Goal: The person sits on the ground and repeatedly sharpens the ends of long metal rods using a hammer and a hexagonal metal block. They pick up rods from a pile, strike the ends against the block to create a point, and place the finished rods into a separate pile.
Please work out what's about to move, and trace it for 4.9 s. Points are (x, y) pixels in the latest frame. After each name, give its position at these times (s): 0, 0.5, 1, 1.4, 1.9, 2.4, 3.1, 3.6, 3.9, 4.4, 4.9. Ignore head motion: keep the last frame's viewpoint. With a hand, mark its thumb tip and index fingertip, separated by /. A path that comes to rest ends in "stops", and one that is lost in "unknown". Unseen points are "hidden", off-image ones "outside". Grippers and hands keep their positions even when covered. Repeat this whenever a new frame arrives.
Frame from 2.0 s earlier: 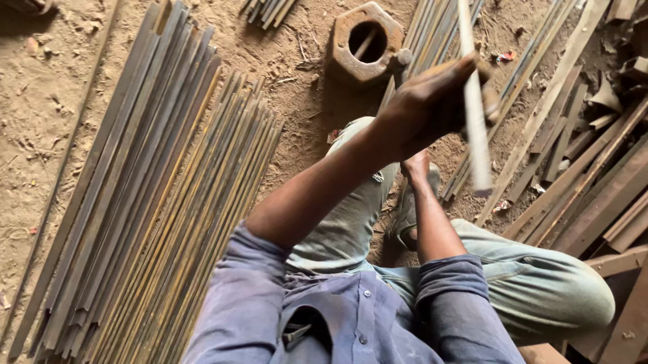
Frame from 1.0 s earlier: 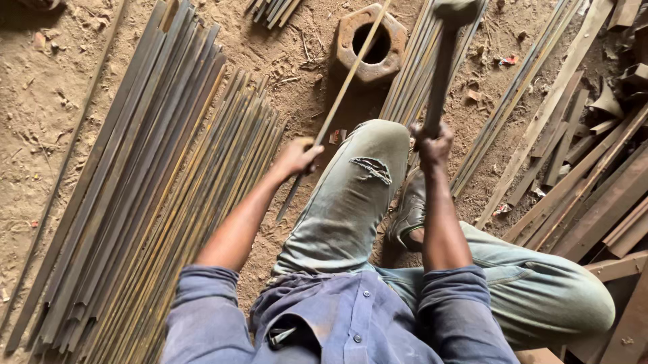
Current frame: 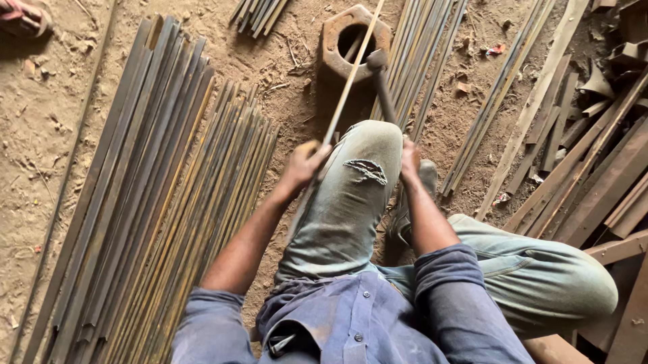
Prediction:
hammer: (384, 93) (376, 89) (384, 64) (434, 56) (401, 55) (392, 100) (384, 62) (380, 85) (372, 89) (396, 61) (411, 103)
long metal rod: (341, 103) (486, 106) (416, 100) (332, 90) (325, 109) (332, 72) (456, 26) (508, 8) (517, 2) (524, 7) (426, 43)
left hand: (329, 146)/(326, 157) (463, 38)/(489, 65) (405, 65)/(424, 80) (290, 177)/(290, 178) (246, 242)/(243, 229) (290, 175)/(283, 161) (440, 73)/(477, 39) (486, 19)/(520, 46) (502, 10)/(534, 47) (521, 10)/outside (411, 32)/(436, 40)
right hand: (396, 139)/(392, 140) (402, 138)/(397, 142) (388, 149)/(390, 141) (406, 129)/(412, 129) (394, 113)/(404, 110) (382, 148)/(387, 141) (388, 144)/(396, 134) (388, 143)/(396, 136) (388, 145)/(395, 140) (388, 145)/(394, 140) (396, 140)/(402, 136)

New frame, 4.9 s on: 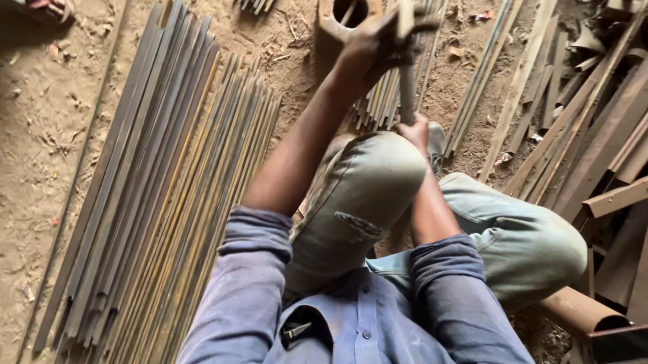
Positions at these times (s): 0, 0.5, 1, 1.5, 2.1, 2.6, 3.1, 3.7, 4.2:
hammer: (407, 86) (444, 32) (392, 60) (382, 72) (381, 64) (395, 103) (394, 103) (443, 23) (396, 51)
long metal rod: (406, 18) (348, 63) (349, 61) (396, 54) (441, 24) (412, 41) (401, 44) (338, 99) (334, 108)
left hand: (390, 8)/(416, 14) (333, 112)/(336, 121) (332, 110)/(334, 121) (385, 99)/(390, 71) (416, 9)/(445, 38) (400, 29)/(427, 36) (380, 16)/(404, 12) (304, 190)/(306, 196) (291, 222)/(294, 223)
right hand: (395, 124)/(400, 119) (407, 81)/(417, 81) (396, 119)/(398, 109) (385, 135)/(388, 132) (388, 135)/(389, 134) (392, 139)/(393, 136) (389, 137)/(389, 133) (408, 73)/(415, 72) (384, 108)/(390, 105)

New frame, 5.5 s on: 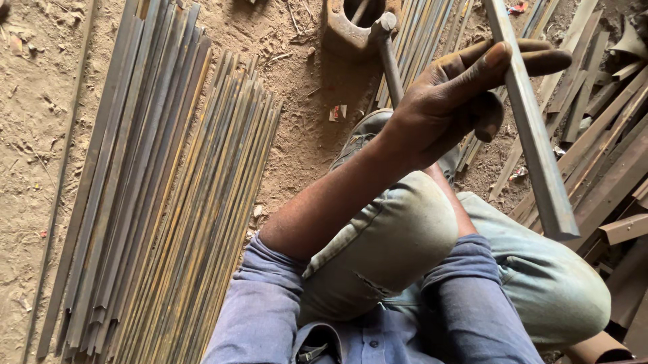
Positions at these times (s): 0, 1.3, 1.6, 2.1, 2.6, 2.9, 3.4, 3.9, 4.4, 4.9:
hammer: (391, 66) (418, 49) (399, 70) (398, 59) (399, 61) (396, 57) (395, 53) (408, 67) (464, 42) (407, 66)
long metal rod: (526, 113) (348, 109) (361, 111) (526, 101) (520, 105) (523, 99) (515, 97) (361, 107) (358, 71) (357, 56)
left hand: (487, 57)/(532, 57) (319, 189)/(320, 193) (351, 150)/(356, 155) (498, 37)/(515, 70) (495, 43)/(528, 62) (493, 35)/(523, 63) (493, 46)/(519, 73) (348, 124)/(366, 135) (335, 120)/(340, 137) (343, 95)/(346, 113)
right hand: (405, 126)/(409, 120) (405, 104)/(407, 96) (404, 124)/(407, 117) (400, 123)/(402, 120) (399, 120)/(402, 118) (399, 119)/(403, 118) (399, 117)/(403, 115) (400, 123)/(403, 117) (423, 74)/(432, 75) (406, 124)/(408, 112)

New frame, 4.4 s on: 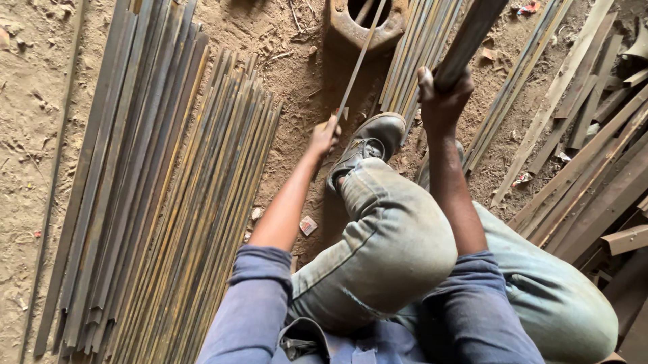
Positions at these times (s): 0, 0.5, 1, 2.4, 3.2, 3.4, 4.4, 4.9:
hammer: (468, 38) (409, 60) (396, 61) (398, 68) (453, 39) (398, 49) (409, 74) (410, 69)
long metal rod: (357, 66) (357, 50) (492, 76) (546, 55) (352, 70) (348, 80) (556, 98) (573, 89)
left hand: (334, 117)/(338, 133) (342, 92)/(345, 110) (471, 143)/(498, 48) (531, 89)/(560, 100) (322, 154)/(326, 166) (318, 165)/(322, 177) (552, 124)/(568, 133) (553, 130)/(594, 118)
right hand: (424, 71)/(435, 72) (407, 121)/(408, 109) (397, 143)/(398, 133) (391, 138)/(394, 130) (415, 86)/(425, 84) (401, 105)/(406, 95) (413, 158)/(414, 147) (413, 162)/(415, 151)

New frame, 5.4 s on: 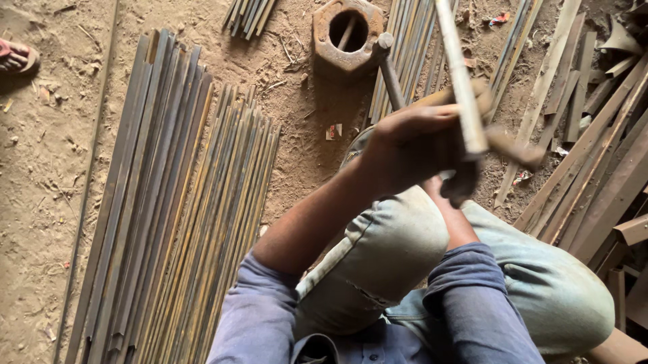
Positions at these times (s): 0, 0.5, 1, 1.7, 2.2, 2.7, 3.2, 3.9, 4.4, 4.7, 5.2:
hammer: (391, 81) (397, 59) (388, 67) (390, 104) (383, 108) (382, 114) (395, 91) (384, 107) (362, 99) (368, 88) (380, 72)
long metal rod: (459, 77) (341, 79) (353, 69) (354, 21) (356, 1) outside (486, 81) hidden hidden hidden hidden
left hand: (434, 105)/(471, 105) (325, 149)/(327, 164) (341, 113)/(343, 130) (303, 74)/(294, 86) (304, 40)/(296, 50) (297, 41)/(290, 41) (429, 123)/(433, 112) outside outside outside (312, 104)/(327, 96)
right hand: (407, 158)/(410, 146) (394, 124)/(400, 117) (389, 130)/(392, 123) (354, 151)/(359, 145) (373, 125)/(378, 135) (375, 129)/(380, 134) (446, 132)/(453, 127) (380, 134)/(393, 117) (349, 142)/(350, 128) (367, 118)/(377, 111) (414, 92)/(418, 77)

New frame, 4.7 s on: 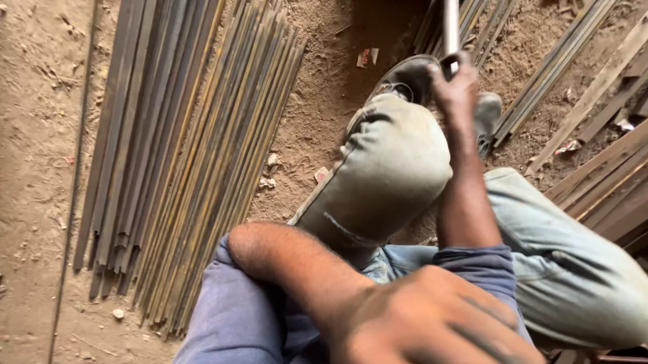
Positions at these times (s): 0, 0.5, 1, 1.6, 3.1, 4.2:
hammer: (452, 28) (474, 8) outside outside (516, 56) hidden
left hand: outside (387, 40)/(409, 31) outside outside (325, 99)/(324, 102) outside
right hand: (431, 67)/(444, 60) (500, 41)/(510, 22) (501, 47)/(501, 31) (500, 60)/(502, 43) (505, 66)/(509, 52) (482, 50)/(505, 38)

